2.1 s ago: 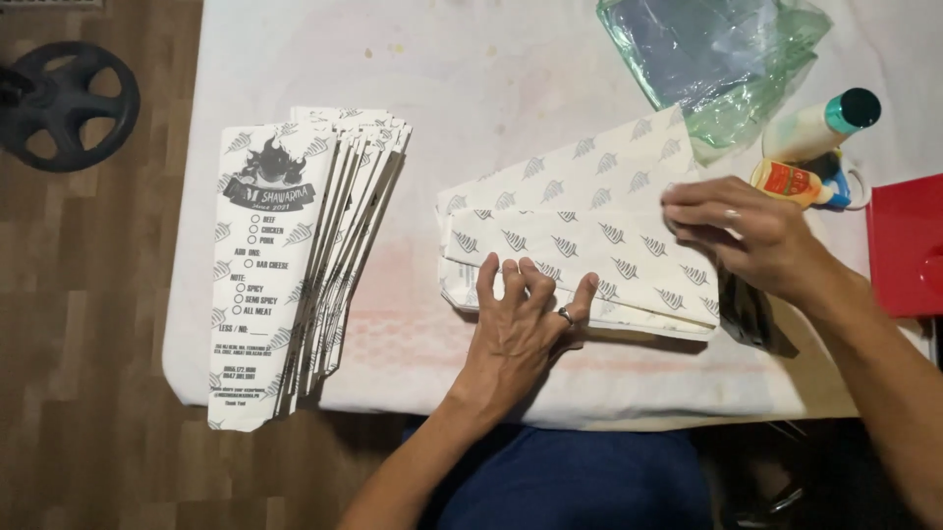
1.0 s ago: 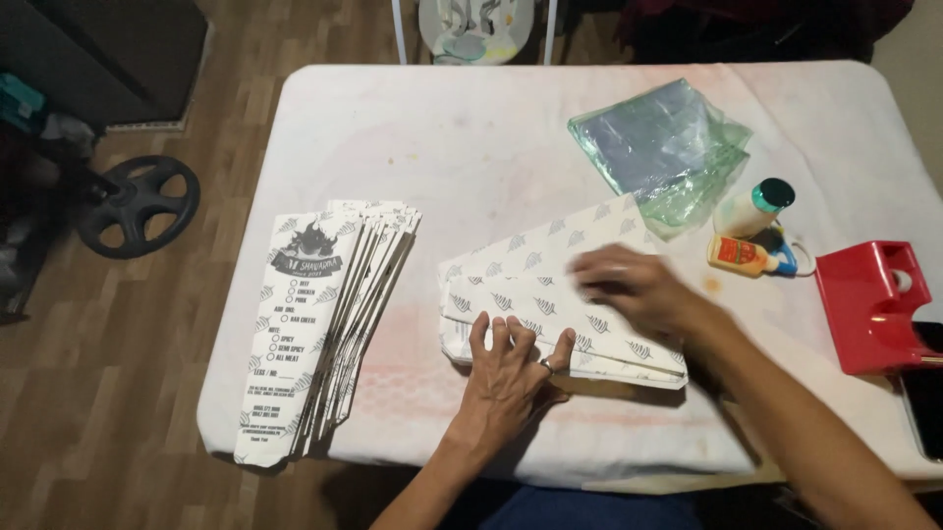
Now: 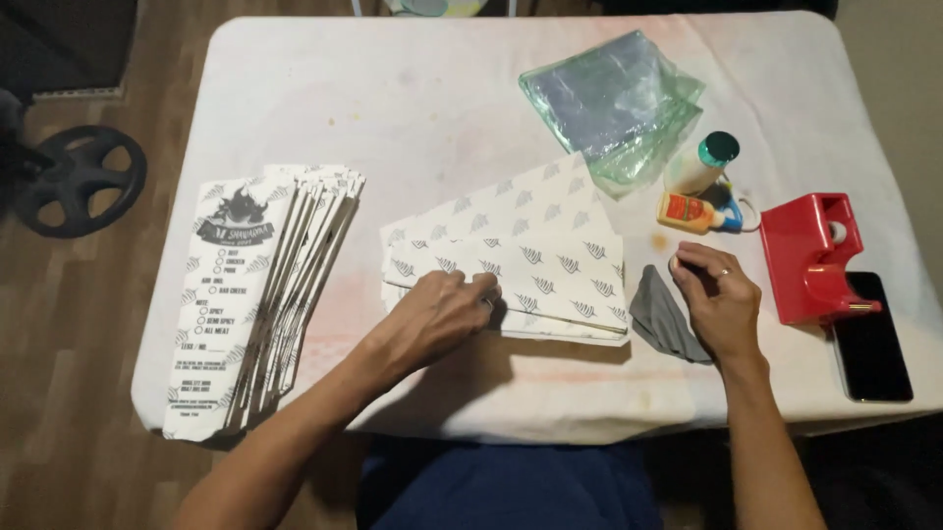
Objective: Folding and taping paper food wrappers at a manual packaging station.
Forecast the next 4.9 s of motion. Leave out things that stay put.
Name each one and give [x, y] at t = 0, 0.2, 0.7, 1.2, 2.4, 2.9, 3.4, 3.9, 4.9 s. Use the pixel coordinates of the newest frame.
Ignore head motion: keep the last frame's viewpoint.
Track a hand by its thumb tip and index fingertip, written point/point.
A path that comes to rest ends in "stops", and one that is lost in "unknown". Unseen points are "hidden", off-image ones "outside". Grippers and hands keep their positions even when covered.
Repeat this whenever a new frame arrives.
printed shawarma paper wrapper: [508, 283] [508, 277] [201, 246] [235, 286] [225, 287] stops
printed shawarma paper wrapper: [513, 211] [513, 211] [513, 211] [513, 211] [513, 211] [513, 211] [503, 249] stops
left hand: [468, 305]/[471, 310] [496, 306]/[484, 309] [140, 288]/[156, 262] [283, 325]/[219, 291] [491, 318]/[493, 310] [492, 322]/[494, 311] [492, 315]/[491, 311] stops
right hand: [673, 268]/[678, 255] [677, 267]/[680, 253] [680, 266]/[687, 243] [597, 301]/[597, 286] [483, 189]/[498, 175] [517, 230]/[517, 215] [526, 325]/[534, 316] stops

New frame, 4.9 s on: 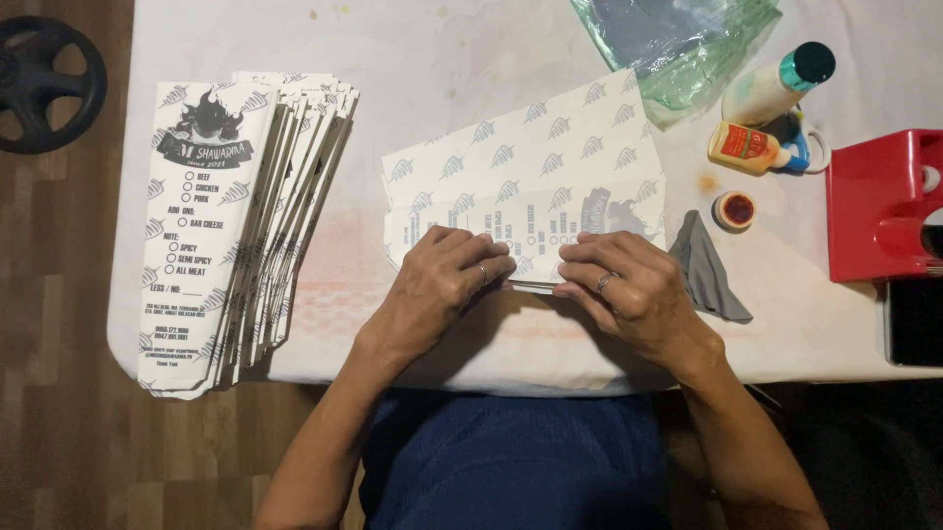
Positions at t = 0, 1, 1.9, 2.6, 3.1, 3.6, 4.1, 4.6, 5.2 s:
left hand: [508, 275]/[508, 266] [507, 262]/[510, 261] [433, 265]/[428, 264] [422, 246]/[402, 262] [421, 248]/[383, 256] [442, 270]/[449, 255] [493, 322]/[491, 263] [493, 344]/[507, 266] [496, 346]/[520, 265]
right hand: [553, 281]/[561, 275] [541, 276]/[547, 270] [487, 271]/[494, 273] [491, 258]/[496, 257] [498, 254]/[499, 250] [500, 260]/[514, 256] [533, 264]/[537, 254] [560, 267]/[574, 266] [574, 271]/[600, 267]

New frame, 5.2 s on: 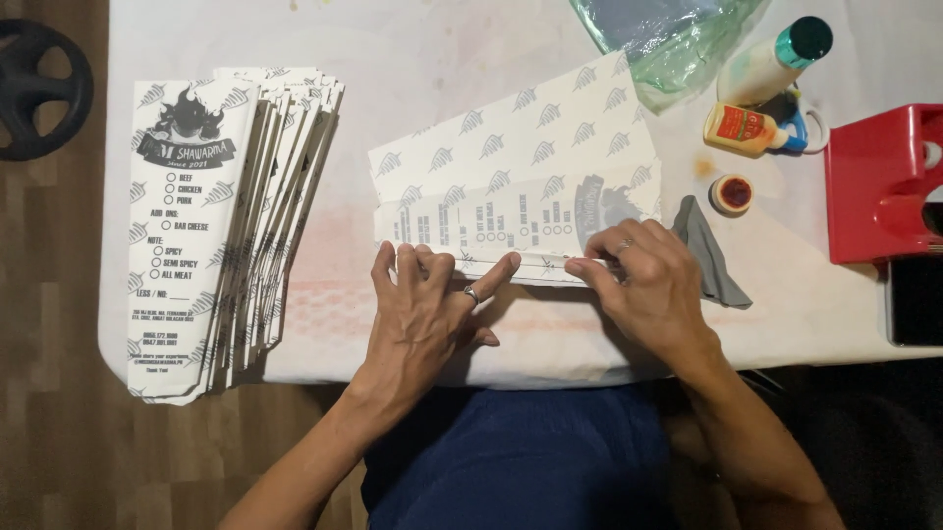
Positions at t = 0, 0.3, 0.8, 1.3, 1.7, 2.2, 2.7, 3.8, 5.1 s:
small round jar with red top: [731, 194] [731, 194] [731, 194] [731, 194] hidden hidden hidden [448, 256] [337, 241]
left hand: [492, 341]/[512, 258] [494, 339]/[512, 257] [491, 335]/[512, 258] [493, 333]/[513, 258] [492, 328]/[513, 257] [492, 331]/[512, 255] [489, 332]/[510, 252] [485, 286]/[465, 248] [347, 246]/[325, 218]
right hand: [568, 263]/[594, 257] [568, 254]/[587, 256] [623, 250]/[635, 259] [713, 219]/[732, 207] [575, 272]/[568, 252] [593, 289]/[598, 266] [617, 281]/[621, 262] [520, 279]/[522, 259] [523, 257]/[525, 257]

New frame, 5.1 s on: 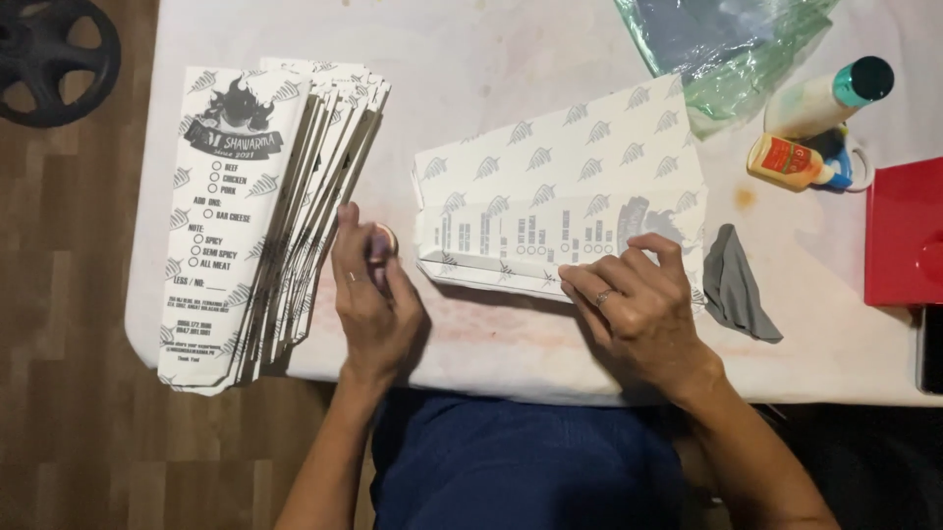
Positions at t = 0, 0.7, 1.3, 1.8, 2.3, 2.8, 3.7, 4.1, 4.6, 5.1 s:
printed shawarma paper wrapper: [564, 197] [566, 180] [561, 194] [561, 224] [563, 225] [565, 227] [566, 232] [568, 236] stops
left hand: [387, 250]/[369, 222] [565, 313]/[551, 256] [566, 306]/[546, 255] [565, 299]/[549, 255] [488, 238]/[491, 236] [481, 239]/[489, 235] [500, 252]/[496, 248] [497, 271]/[514, 254] [573, 340]/[574, 244] [527, 307]/[527, 298]
right hand: [564, 275]/[566, 275] [557, 258]/[569, 257] [564, 97]/[573, 97] [551, 256]/[558, 257] [555, 256]/[557, 258] [629, 270]/[630, 271] [630, 281]/[632, 279] [653, 291]/[650, 288] [638, 304]/[651, 295] [368, 249]/[349, 250]

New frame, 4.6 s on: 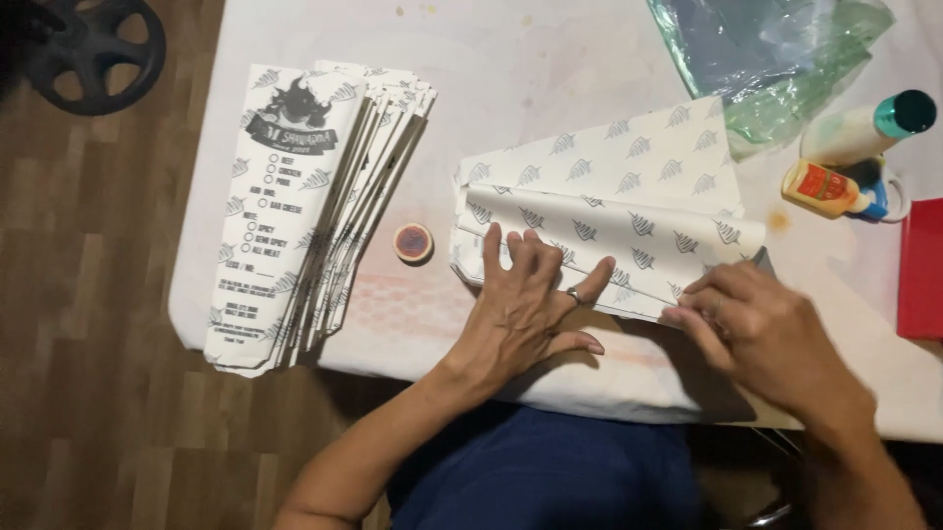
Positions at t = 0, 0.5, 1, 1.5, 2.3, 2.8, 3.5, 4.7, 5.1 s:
printed shawarma paper wrapper: [601, 250] [603, 253] [604, 250] [594, 252] [593, 248] [603, 253] [605, 251] [291, 217] [376, 189]
small round jar with red top: [414, 243] hidden hidden hidden hidden hidden [786, 240] [799, 242] [799, 242]
left hand: [602, 352]/[612, 256] [556, 317]/[555, 308] [585, 320]/[578, 295] [539, 293]/[607, 262] [573, 314]/[603, 263] [583, 316]/[586, 286] [558, 261]/[586, 246] [340, 282]/[255, 227] [419, 229]/[375, 205]
right hand: [670, 320]/[684, 313] [409, 248]/[391, 248] [511, 213]/[496, 203] [706, 253]/[697, 221] [728, 242]/[721, 224] [465, 213]/[460, 219] [783, 247]/[786, 228] [632, 307]/[641, 296] [624, 305]/[638, 294]

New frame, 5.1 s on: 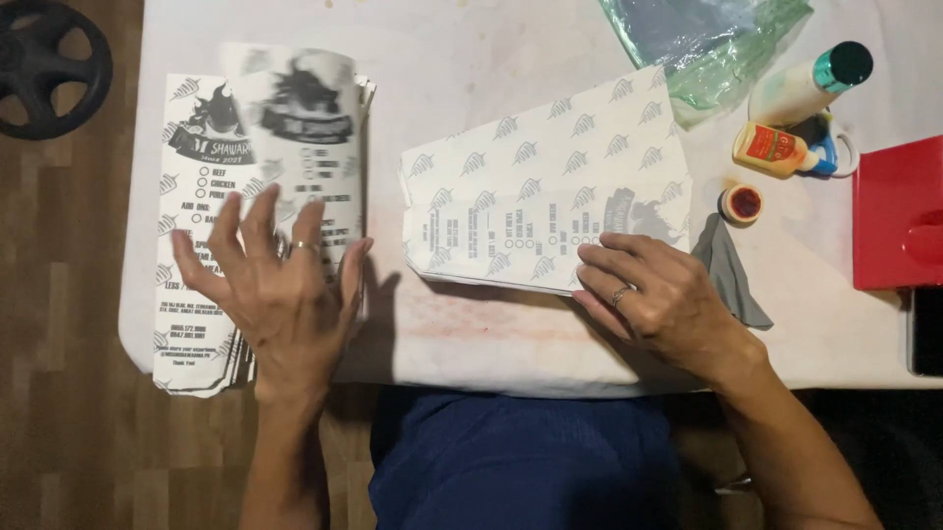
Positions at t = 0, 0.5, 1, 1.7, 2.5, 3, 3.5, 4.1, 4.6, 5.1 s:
printed shawarma paper wrapper: [302, 191] [351, 201] [357, 216] [126, 189] [216, 232] [211, 239] stops
left hand: [359, 228]/[309, 208] [387, 256]/[338, 214] [397, 245]/[325, 212] [111, 257]/[39, 226] [262, 257]/[166, 234] [420, 257]/[386, 228] [501, 275]/[501, 259] [497, 271]/[497, 262] [496, 256]/[494, 262] [470, 266]/[464, 263]
right hand: [574, 286]/[586, 273] [577, 283]/[576, 279] [578, 285]/[575, 278] [580, 286]/[583, 276] [581, 287]/[584, 277] [580, 286]/[582, 274] [584, 282]/[579, 275] [581, 284]/[576, 275] [570, 278]/[578, 275] [513, 275]/[517, 274]

